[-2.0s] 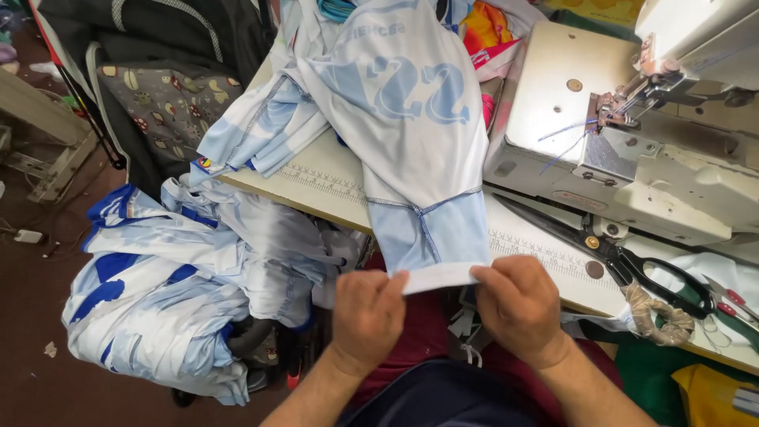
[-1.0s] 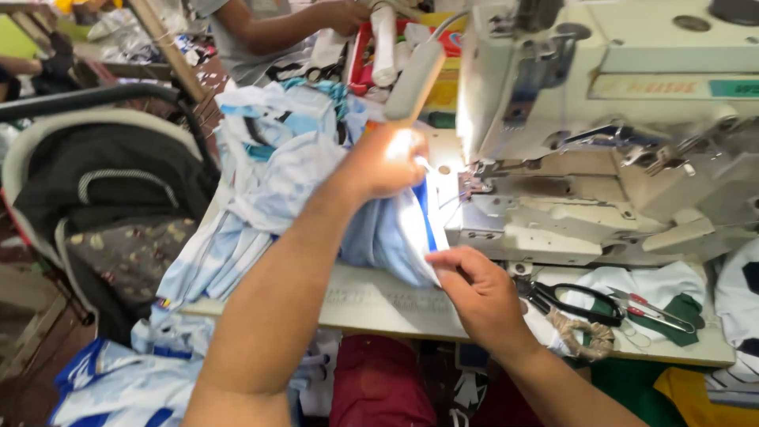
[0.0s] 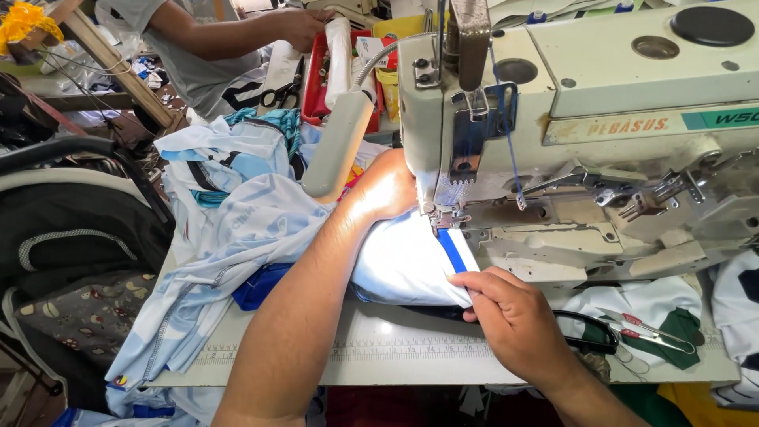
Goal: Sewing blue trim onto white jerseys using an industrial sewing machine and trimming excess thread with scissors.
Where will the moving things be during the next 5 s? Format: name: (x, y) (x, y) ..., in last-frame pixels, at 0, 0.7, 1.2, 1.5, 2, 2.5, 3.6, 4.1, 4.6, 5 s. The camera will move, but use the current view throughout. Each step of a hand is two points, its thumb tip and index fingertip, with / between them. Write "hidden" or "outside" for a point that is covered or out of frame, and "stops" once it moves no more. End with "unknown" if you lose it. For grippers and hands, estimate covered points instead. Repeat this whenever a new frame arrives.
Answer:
white and light blue jersey numbered 22: (296, 237) (290, 237) (269, 258) (261, 249) (274, 260) (276, 245) (250, 261) (249, 264) (248, 269) (269, 263)
left hand: (443, 184)/(442, 177) (415, 200)/(405, 192) (450, 265)/(455, 251) (461, 235)/(451, 229) (448, 306)/(446, 276) (438, 293)/(432, 251) (453, 244)/(458, 233) (469, 231)/(464, 218) (483, 237)/(463, 226) (411, 311)/(420, 278)
right hand: (480, 293)/(449, 280) (473, 293)/(469, 276) (479, 239)/(472, 216) (467, 226)/(460, 215) (465, 292)/(451, 288) (473, 301)/(466, 294) (441, 263)/(434, 256) (464, 239)/(446, 225) (462, 246)/(447, 238) (457, 321)/(444, 322)

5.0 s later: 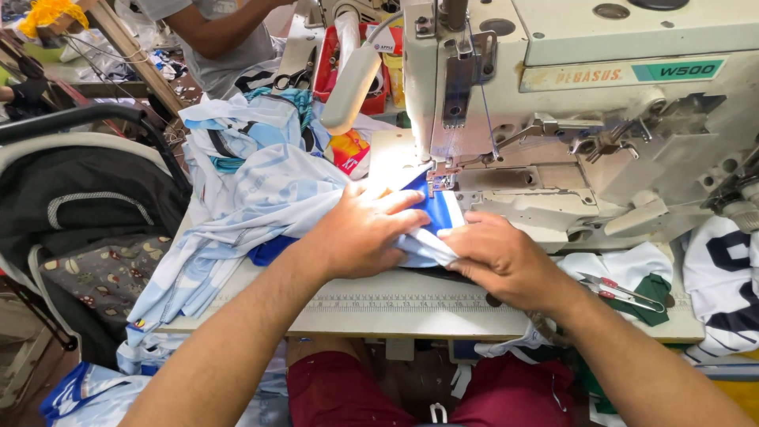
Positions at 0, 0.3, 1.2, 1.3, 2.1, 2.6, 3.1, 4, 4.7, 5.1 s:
white and light blue jersey numbered 22: (285, 202) (280, 200) (264, 191) (264, 202) (277, 204) (278, 199) (281, 186) (265, 208) (279, 195) (272, 186)
left hand: (407, 255)/(417, 225) (421, 275)/(416, 230) (421, 198)/(427, 181) (427, 175)/(430, 180) (404, 263)/(423, 216) (416, 270)/(409, 233) (416, 220)/(407, 196) (461, 204)/(441, 203) (421, 248)/(413, 221) (403, 193)/(409, 189)
right hand: (447, 258)/(436, 259) (451, 269)/(442, 266) (436, 214)/(429, 225) (441, 213)/(439, 212) (445, 261)/(439, 257) (446, 268)/(437, 262) (439, 239)/(432, 233) (433, 216)/(432, 213) (438, 265)/(431, 257) (441, 233)/(433, 230)

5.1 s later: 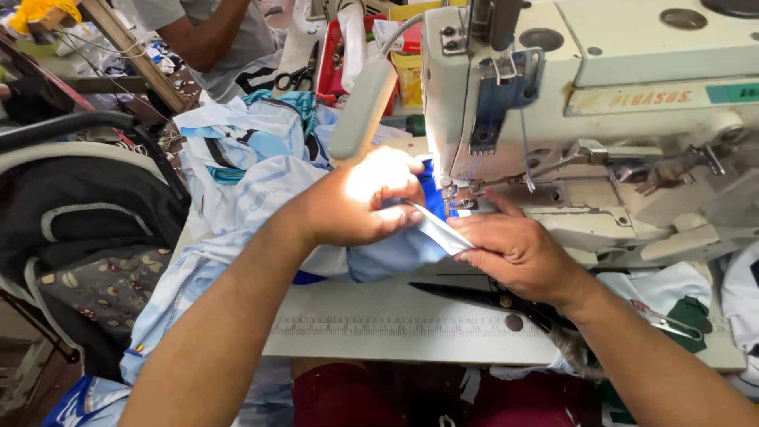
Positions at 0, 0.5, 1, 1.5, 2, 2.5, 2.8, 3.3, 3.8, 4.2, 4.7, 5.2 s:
white and light blue jersey numbered 22: (273, 208) (258, 220) (260, 218) (265, 228) (284, 231) (276, 219) (275, 211) (257, 227) (270, 232) (278, 228) (272, 238) (278, 223)
left hand: (418, 212)/(423, 205) (438, 191)/(430, 157) (421, 231)/(419, 224) (466, 217)/(470, 202) (476, 293)/(462, 275) (443, 273)/(424, 240) (435, 227)/(423, 204) (422, 244)/(429, 226) (462, 245)/(475, 221) (456, 209)/(452, 194) (471, 285)/(472, 269) (439, 274)/(422, 240)
right hand: (458, 255)/(450, 251) (459, 248)/(456, 243) (459, 244)/(449, 234) (451, 222)/(452, 214) (456, 283)/(457, 282) (458, 288)/(449, 284) (456, 252)/(448, 244) (459, 248)/(448, 248) (451, 250)/(445, 250) (462, 233)/(462, 223) (455, 278)/(464, 281) (458, 298)/(448, 294)

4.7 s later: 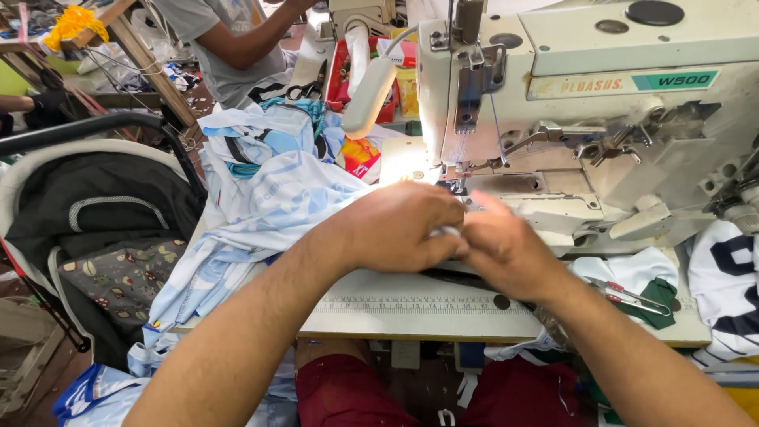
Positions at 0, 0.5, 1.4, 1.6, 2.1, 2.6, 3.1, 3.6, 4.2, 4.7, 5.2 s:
white and light blue jersey numbered 22: (291, 208) (295, 199) (285, 208) (288, 207) (290, 205) (291, 205) (295, 205) (293, 194) (279, 207) (291, 210) (299, 195)
left hand: (459, 246)/(461, 237) (433, 244)/(419, 222) (461, 199)/(455, 188) (449, 199)/(445, 178) (456, 202)/(444, 187) (473, 232)/(449, 214) (430, 256)/(421, 224) (420, 213)/(413, 195) (453, 182)/(455, 184) (438, 256)/(431, 228) (433, 222)/(427, 199)
right hand: (447, 250)/(455, 253) (450, 265)/(441, 262) (459, 216)/(456, 213) (454, 211)/(451, 205) (450, 210)/(445, 209) (450, 217)/(447, 221) (450, 266)/(439, 260) (455, 234)/(444, 230) (455, 217)/(456, 214) (450, 271)/(449, 269) (451, 248)/(444, 239)

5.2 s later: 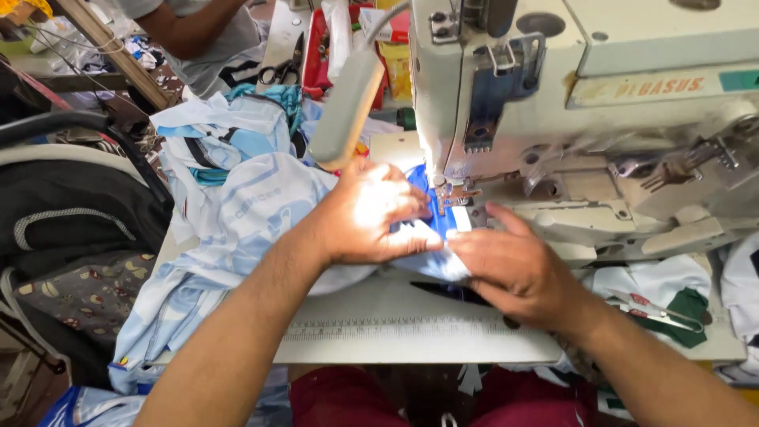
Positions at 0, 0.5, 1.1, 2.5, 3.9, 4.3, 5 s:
white and light blue jersey numbered 22: (270, 219) (301, 247) (289, 265) (286, 256) (300, 259) stops
large black tailor scissors: (480, 297) (526, 305) (609, 365) (568, 360) (533, 363) (528, 360) (537, 367)
white and green fabric piece: (658, 297) (658, 297) (651, 357) (639, 341) stops
small red and silver thread snips: (656, 312) (656, 312) (660, 345) hidden hidden hidden hidden
left hand: (435, 246)/(426, 214) (459, 294)/(446, 295) (465, 297)/(442, 314) (450, 291)/(446, 305) (429, 271)/(432, 299) (431, 269)/(434, 293) (451, 274)/(442, 286)
right hand: (457, 274)/(448, 265) (581, 356)/(566, 335) outside/(666, 398) outside/(612, 384) (621, 426)/(579, 383) outside/(580, 390) outside/(584, 388)

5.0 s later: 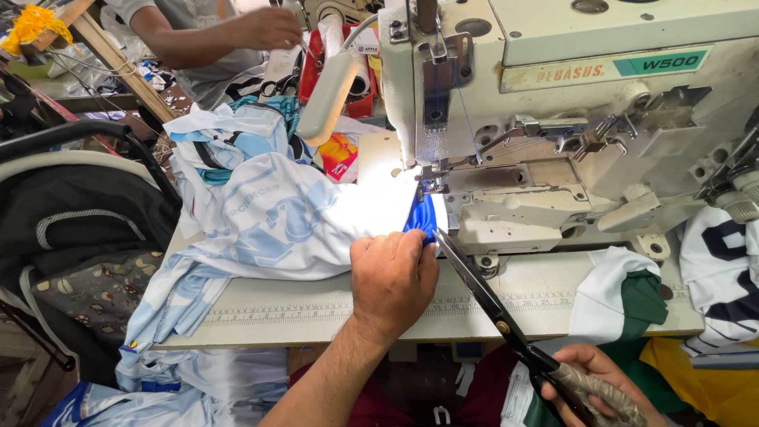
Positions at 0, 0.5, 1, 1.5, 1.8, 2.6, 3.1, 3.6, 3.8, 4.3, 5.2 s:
white and light blue jersey numbered 22: (296, 223) (296, 221) (285, 220) (284, 219) (282, 222) (284, 217) (282, 214) (288, 219) (285, 219) (288, 216) (283, 228)
large black tailor scissors: (516, 340) (525, 336) (519, 338) (521, 341) (517, 340) (482, 321) (504, 329) (508, 338) (500, 332) (478, 320) (506, 283)
left hand: (426, 243)/(419, 255) (437, 262)/(426, 261) (416, 247)/(425, 235) (380, 217)/(389, 217) (411, 215)/(385, 224) (393, 214)/(369, 231) (397, 212)/(394, 210) (410, 211)/(407, 218) (397, 219)/(402, 220) (396, 206)/(385, 218) (421, 239)/(422, 253)
right hand: (595, 394)/(559, 358) (606, 394)/(574, 358) (600, 399)/(563, 365) (601, 403)/(569, 369) (597, 403)/(566, 365) (550, 360)/(523, 339) (582, 384)/(548, 356) (584, 398)/(553, 364) (578, 390)/(546, 358) (545, 360)/(518, 339) (566, 314)/(541, 302)

